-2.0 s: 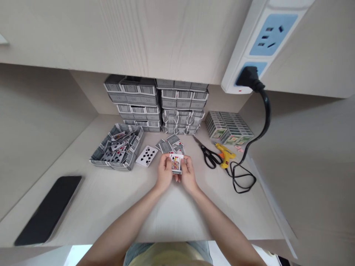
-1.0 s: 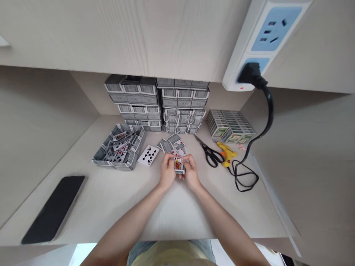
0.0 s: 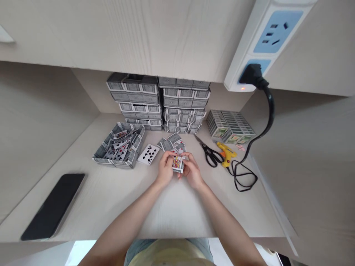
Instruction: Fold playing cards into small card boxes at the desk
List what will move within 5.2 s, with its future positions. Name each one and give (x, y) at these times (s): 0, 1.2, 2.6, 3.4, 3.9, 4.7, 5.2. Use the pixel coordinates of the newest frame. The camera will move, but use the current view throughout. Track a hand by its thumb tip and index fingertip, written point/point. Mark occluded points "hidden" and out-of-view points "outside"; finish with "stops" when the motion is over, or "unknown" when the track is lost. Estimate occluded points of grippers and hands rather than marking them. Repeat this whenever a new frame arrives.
folded face card: (177, 163) (177, 166) (186, 171) (181, 160) (180, 158) (178, 163) (179, 162)
left hand: (175, 158)/(176, 157) (181, 157)/(182, 158) (185, 163)/(181, 172) (179, 156)/(178, 161) (180, 158)/(176, 153) (174, 157)/(179, 150) (175, 159)/(181, 153)
right hand: (184, 160)/(181, 157) (180, 164)/(176, 164) (186, 159)/(188, 165) (185, 160)/(183, 158) (185, 159)/(184, 157) (180, 163)/(180, 163) (182, 161)/(180, 156)

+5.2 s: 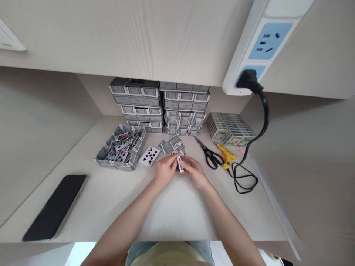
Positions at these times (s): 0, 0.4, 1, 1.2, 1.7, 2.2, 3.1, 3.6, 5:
folded face card: (179, 164) (173, 157) (177, 165) (179, 168) (179, 167) (180, 165) (182, 156) (184, 161) (181, 161)
folded black number card: (181, 164) (188, 156) (192, 156) (191, 157) (184, 161) (183, 163) (186, 159) (186, 163) hidden
left hand: (176, 160)/(182, 155) (168, 154)/(169, 150) (185, 168)/(181, 165) (186, 172)/(183, 170) (183, 170)/(181, 168) (185, 171)/(181, 168) (183, 162)/(182, 164) (181, 163)/(185, 163) (178, 168)/(183, 155)
right hand: (182, 163)/(180, 158) (193, 155)/(187, 156) (199, 154)/(195, 152) (196, 155)/(193, 154) (185, 160)/(185, 155) (183, 162)/(183, 157) (188, 158)/(187, 153) (180, 171)/(183, 154) (187, 160)/(186, 162)

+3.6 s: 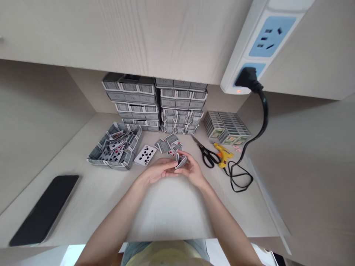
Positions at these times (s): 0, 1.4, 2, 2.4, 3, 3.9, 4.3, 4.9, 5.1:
folded face card: (180, 161) (178, 160) (179, 158) (176, 168) (177, 151) stops
nine of spades card: (145, 155) (145, 155) (145, 155) (145, 155) (146, 154) (148, 151) (182, 169) (177, 164) (177, 165)
left hand: (178, 163)/(181, 163) (175, 167)/(180, 154) (179, 165)/(179, 153) (175, 157)/(176, 165) (158, 154)/(159, 145) (157, 156)/(156, 153) (182, 174)/(187, 164) (153, 157)/(154, 154) (153, 157)/(152, 157)
right hand: (177, 171)/(180, 153) (184, 160)/(183, 161) (181, 162)/(179, 159) (177, 165)/(177, 167) (181, 158)/(179, 156) (180, 159)/(176, 161) (182, 158)/(176, 163) (183, 157)/(178, 159) (183, 157)/(178, 160)

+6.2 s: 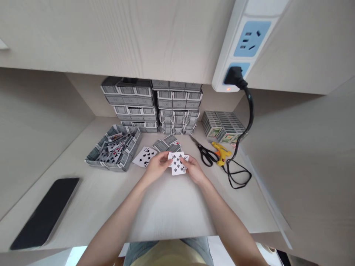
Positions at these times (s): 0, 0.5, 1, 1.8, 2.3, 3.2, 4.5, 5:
left hand: (172, 161)/(173, 153) (173, 161)/(170, 161) (172, 160)/(171, 162) (174, 160)/(176, 158) (177, 163)/(178, 160) (177, 164)/(173, 166) (172, 155)/(171, 162) (176, 161)/(173, 169)

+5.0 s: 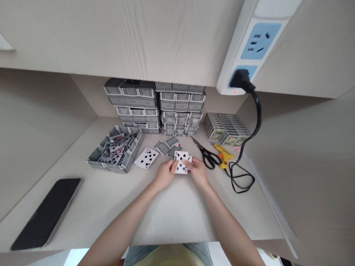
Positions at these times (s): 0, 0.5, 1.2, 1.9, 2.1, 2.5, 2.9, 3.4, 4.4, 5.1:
nine of spades card: (189, 160) (186, 159) (186, 158) (185, 159) (184, 159) (185, 156) (184, 157) (183, 156) hidden hidden
eight of spades card: (181, 163) (178, 161) (181, 162) (181, 163) (180, 162) (179, 160) (181, 159) (179, 158) (178, 163) (176, 168)

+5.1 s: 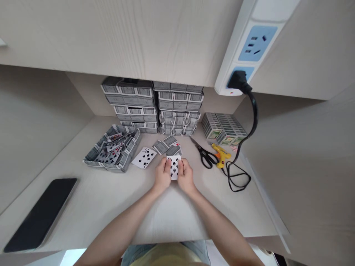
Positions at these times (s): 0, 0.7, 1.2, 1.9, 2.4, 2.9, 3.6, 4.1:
left hand: (170, 161)/(171, 166) (169, 161)/(171, 157) (170, 162)/(172, 154) (169, 163)/(172, 155) (168, 163)/(171, 156) (167, 163)/(170, 156) (170, 161)/(172, 158) (170, 161)/(171, 161)
right hand: (180, 163)/(176, 165) (179, 161)/(178, 160) stops

